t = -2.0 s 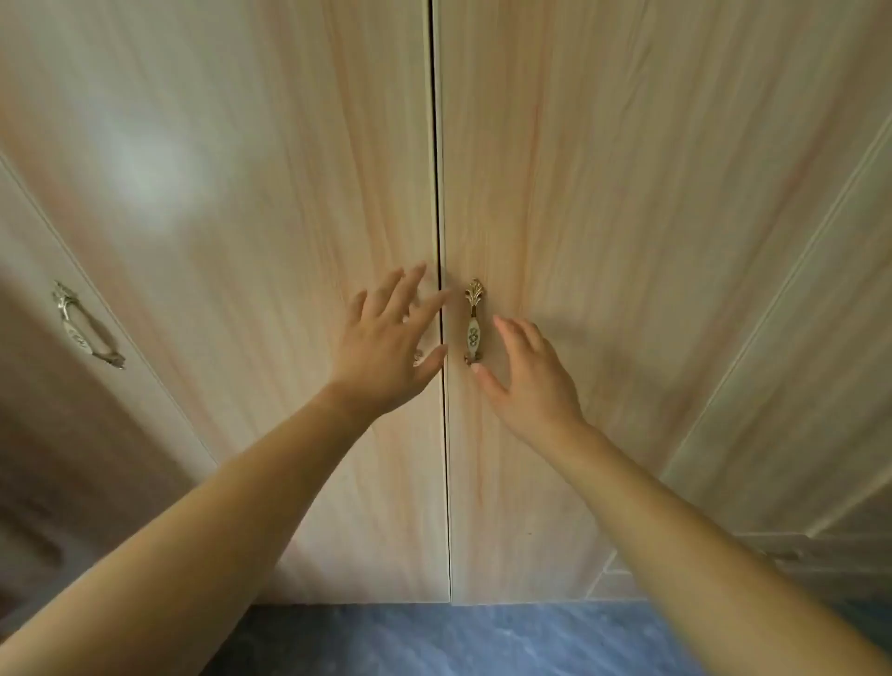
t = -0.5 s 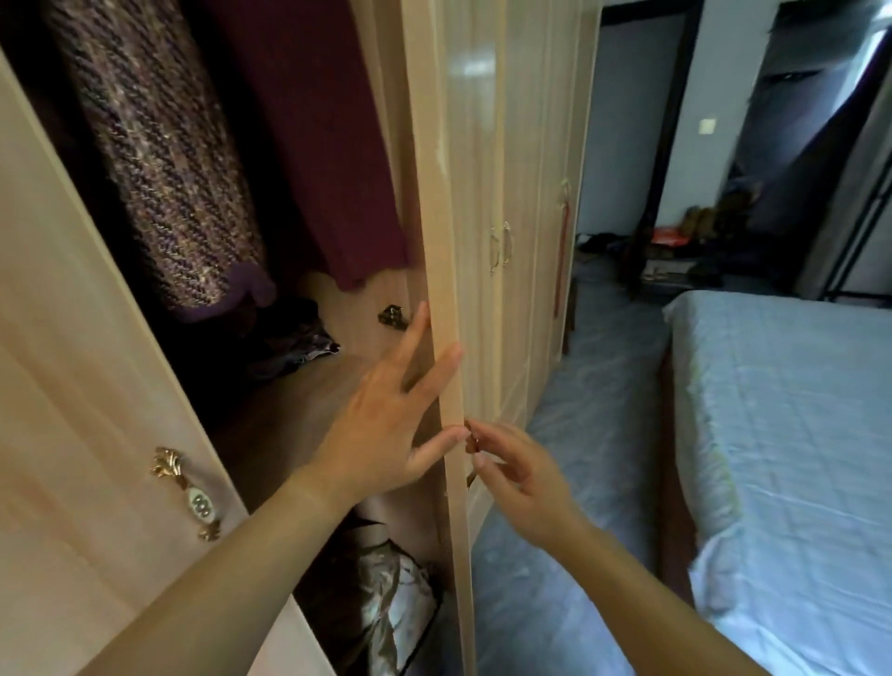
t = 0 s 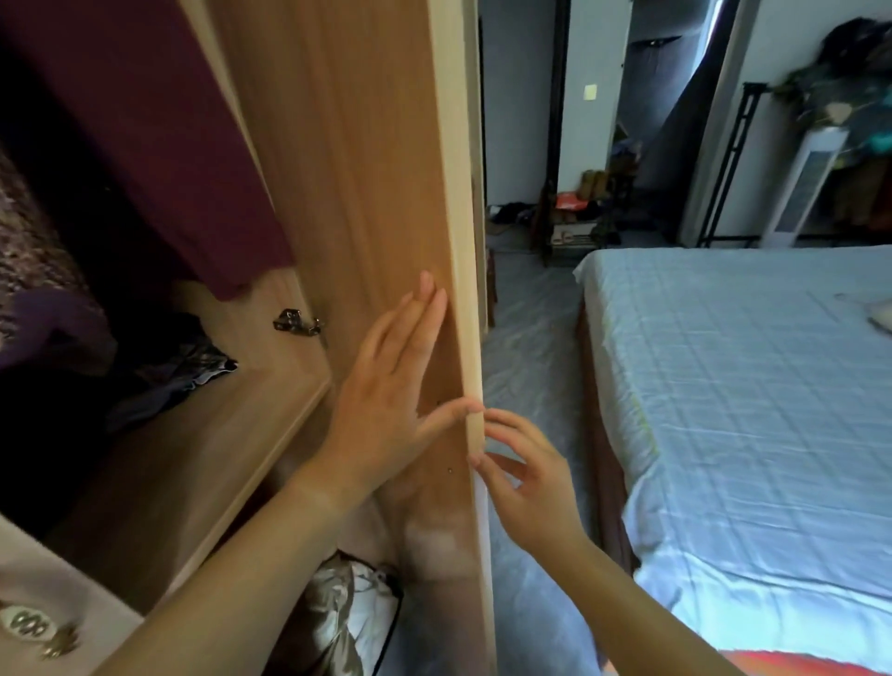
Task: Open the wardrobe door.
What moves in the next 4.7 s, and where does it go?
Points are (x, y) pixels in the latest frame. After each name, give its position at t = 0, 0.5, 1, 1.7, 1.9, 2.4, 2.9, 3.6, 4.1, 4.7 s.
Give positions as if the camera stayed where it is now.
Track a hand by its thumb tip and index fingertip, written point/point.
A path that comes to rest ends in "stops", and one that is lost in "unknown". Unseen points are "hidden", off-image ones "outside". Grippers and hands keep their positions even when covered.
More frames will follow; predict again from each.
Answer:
wooden wardrobe door: (383, 251) (431, 232) (424, 220) (427, 237) (427, 271) (427, 271) (427, 271) hidden hidden hidden
wooden wardrobe door: (42, 613) (42, 613) (42, 613) (42, 613) (42, 613) (42, 613) outside outside outside hidden
left hand: (483, 395)/(439, 280) (544, 310)/(533, 241) (527, 263)/(501, 217) (524, 280)/(504, 235) (504, 336)/(476, 300) (238, 612)/(189, 597) (53, 612)/outside (83, 629)/(66, 625) outside unknown
right hand: (469, 452)/(469, 423) (552, 367)/(556, 333) (561, 312)/(562, 280) (565, 320)/(560, 291) (557, 356)/(550, 330) (325, 538)/(308, 497) (155, 579)/(118, 556) (135, 592)/(99, 594) outside unknown

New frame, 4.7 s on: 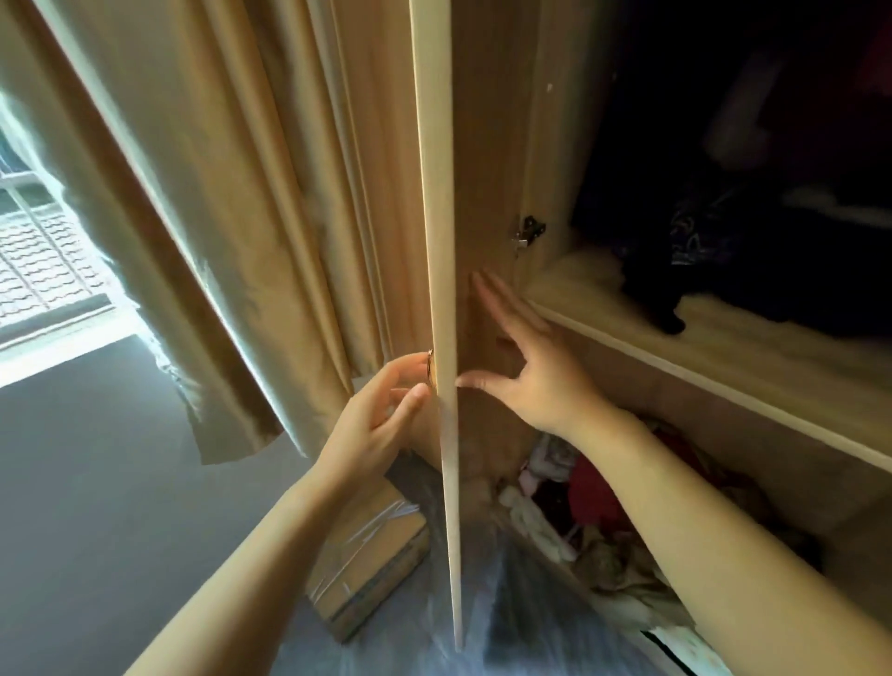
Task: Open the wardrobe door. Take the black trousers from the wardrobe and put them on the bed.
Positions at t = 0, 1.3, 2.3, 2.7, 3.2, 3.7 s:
wooden wardrobe door: (453, 251) (402, 190) outside stops
left hand: (431, 384)/(440, 356) (315, 358)/(304, 322) (555, 315)/(529, 286) (717, 52)/(691, 19) outside outside
right hand: (453, 376)/(477, 269) (335, 301)/(329, 237) (610, 310)/(614, 280) (750, 8)/outside outside outside

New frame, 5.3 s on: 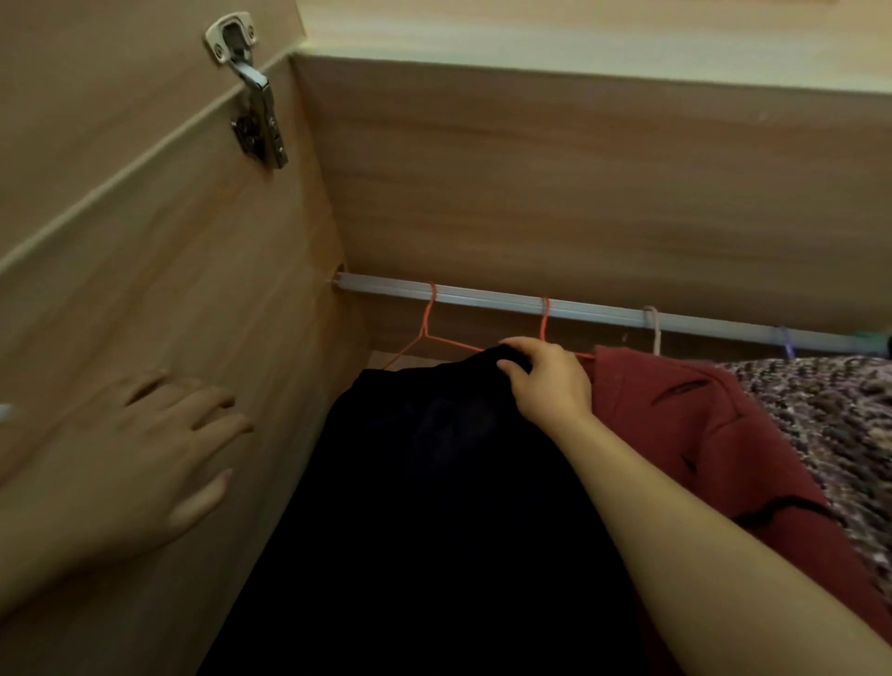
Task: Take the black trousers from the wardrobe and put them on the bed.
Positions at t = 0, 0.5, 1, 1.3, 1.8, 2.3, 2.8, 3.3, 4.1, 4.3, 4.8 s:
black trousers on a hanger: (439, 530) (433, 516) (449, 509) (437, 656) outside hidden hidden hidden hidden hidden hidden
right hand: (502, 353)/(501, 335) (511, 340)/(507, 335) (550, 313)/(553, 300) (585, 424)/(586, 403) outside unknown

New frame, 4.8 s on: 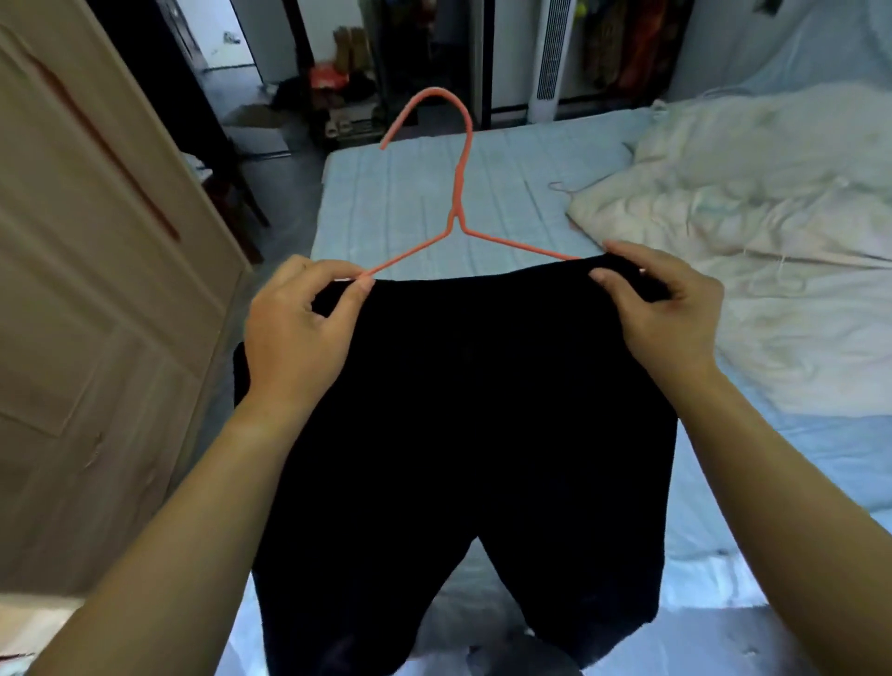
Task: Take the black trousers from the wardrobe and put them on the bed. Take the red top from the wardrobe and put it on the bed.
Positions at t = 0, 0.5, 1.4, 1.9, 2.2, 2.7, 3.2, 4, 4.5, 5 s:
black trousers on a hanger: (467, 460) (460, 371) (461, 421) stops
left hand: (362, 275)/(360, 272) (400, 258)/(398, 263) (420, 366)/(410, 359) (349, 446)/(336, 436) outside unknown
right hand: (601, 264)/(612, 235) (514, 253)/(514, 241) (463, 363)/(473, 350) (377, 441)/(387, 420) (128, 672)/(164, 605) unknown

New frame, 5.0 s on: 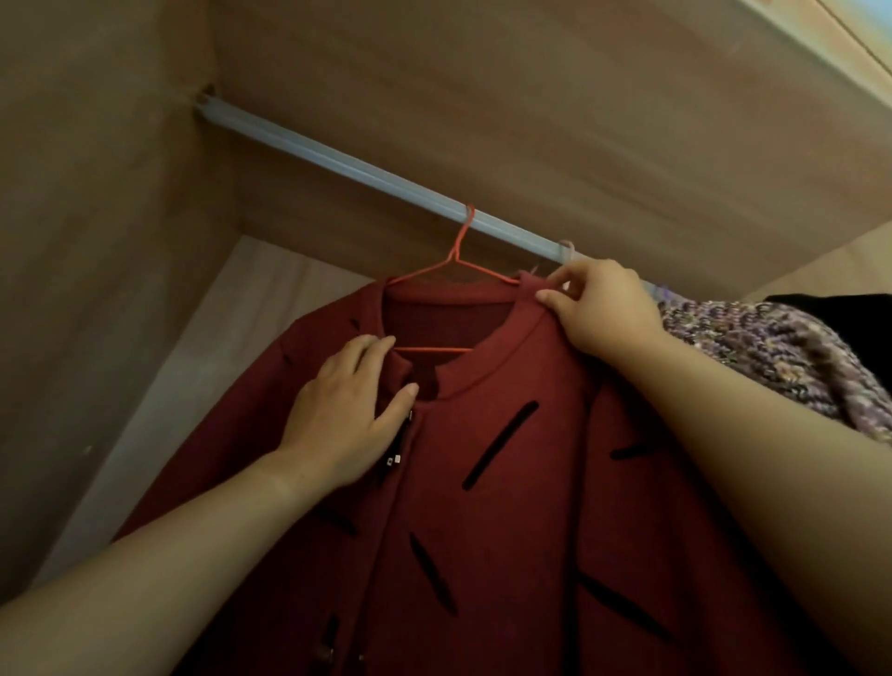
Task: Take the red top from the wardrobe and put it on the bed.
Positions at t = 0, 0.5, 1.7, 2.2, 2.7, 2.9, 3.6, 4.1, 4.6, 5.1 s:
red patterned top on a hanger: (432, 516) (469, 480) hidden hidden hidden hidden hidden hidden hidden hidden
left hand: (418, 381)/(393, 332) (424, 377)/(413, 314) unknown
right hand: (538, 285)/(543, 279) (594, 251)/(591, 243) unknown

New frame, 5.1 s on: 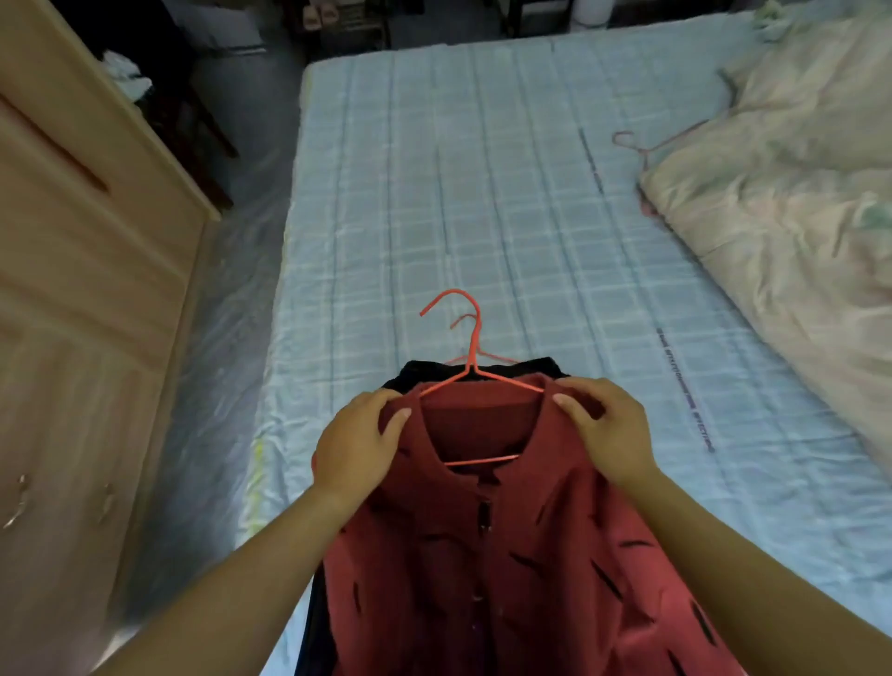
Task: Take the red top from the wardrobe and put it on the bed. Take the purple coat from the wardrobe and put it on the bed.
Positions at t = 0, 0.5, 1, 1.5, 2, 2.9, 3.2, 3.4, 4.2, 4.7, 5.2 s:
left hand: (404, 408)/(400, 399) (446, 407)/(428, 382) (430, 494)/(390, 424) outside unknown
right hand: (557, 398)/(555, 386) (515, 391)/(521, 375) (488, 475)/(493, 405) outside unknown

